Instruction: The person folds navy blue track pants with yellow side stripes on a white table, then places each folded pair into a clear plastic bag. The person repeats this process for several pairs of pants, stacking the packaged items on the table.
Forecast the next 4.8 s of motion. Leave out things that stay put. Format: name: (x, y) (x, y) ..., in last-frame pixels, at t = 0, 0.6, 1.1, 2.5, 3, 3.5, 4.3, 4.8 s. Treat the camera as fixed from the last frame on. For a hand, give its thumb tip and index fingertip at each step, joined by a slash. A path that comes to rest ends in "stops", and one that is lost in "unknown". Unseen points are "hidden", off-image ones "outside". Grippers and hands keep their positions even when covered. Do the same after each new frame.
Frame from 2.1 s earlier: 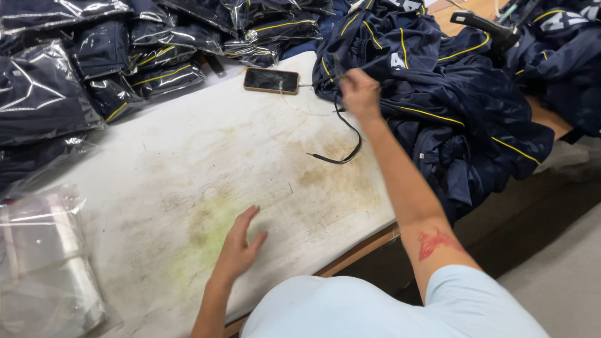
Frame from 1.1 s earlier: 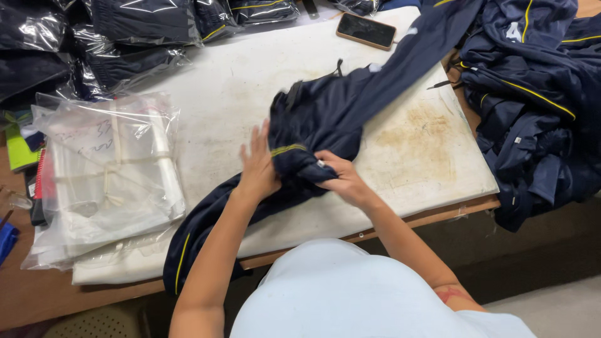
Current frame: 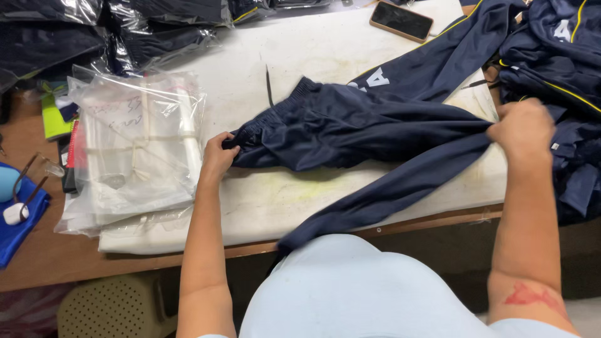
navy track pants with yellow side stripes: (362, 127) (362, 134) (356, 100) (265, 144) (267, 84) (280, 152) (211, 101) (219, 139)
left hand: (239, 148)/(235, 141) (249, 173)/(247, 159) (188, 76)/(209, 81) (73, 156)/(49, 140) (50, 151)/(12, 136) (75, 168)/(81, 165) (61, 164)/(49, 160) (42, 142)/(27, 128)
right hand: (493, 131)/(497, 114) (319, 102)/(326, 101) (321, 149)/(303, 135) (360, 115)/(349, 92) (475, 67)/(470, 55) (435, 135)/(444, 125) (464, 33)/(476, 31) (450, 133)/(458, 126)

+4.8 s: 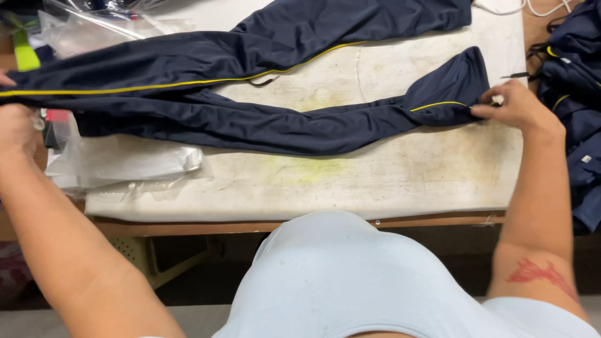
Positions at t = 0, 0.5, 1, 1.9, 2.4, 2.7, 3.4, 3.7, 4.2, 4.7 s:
navy track pants with yellow side stripes: (225, 108) (248, 92) (275, 115) (266, 122) (279, 121) (284, 110) (309, 103) (311, 141) (302, 153) (295, 151)
left hand: (36, 100)/(18, 84) (17, 139)/(6, 138) (239, 189)/(241, 168) (248, 189)/(249, 184) (244, 85)/(250, 77) (233, 78)/(241, 63) (206, 115)/(224, 106) (250, 177)/(264, 176) (240, 203)/(239, 197) (101, 192)/(108, 199)
right hand: (478, 115)/(487, 107) (545, 127)/(544, 122) (526, 110)/(541, 110) (537, 133)/(544, 136) (525, 88)/(534, 92) (496, 49)/(511, 46) (565, 102)/(592, 92) (514, 172)/(530, 156) (509, 131)/(538, 133) (524, 137)/(544, 141)

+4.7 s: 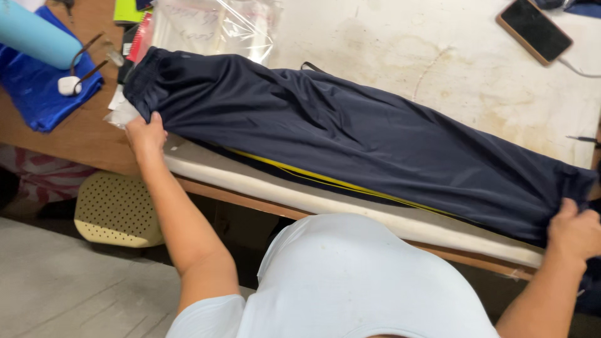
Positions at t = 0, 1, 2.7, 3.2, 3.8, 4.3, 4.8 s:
navy track pants with yellow side stripes: (347, 136) (371, 154) (370, 144) (366, 153) (363, 152) (360, 158) (365, 143)
left hand: (160, 113)/(162, 122) (223, 84)/(196, 56) (237, 96)/(245, 80) (292, 73)/(318, 72) (299, 78)/(309, 72) (309, 65)/(311, 60) (310, 53)/(309, 48)
right hand: (575, 198)/(594, 210) (584, 184)/outside (600, 196)/outside (510, 137)/(518, 115) (349, 88)/(349, 82) (512, 116)/(525, 107) outside

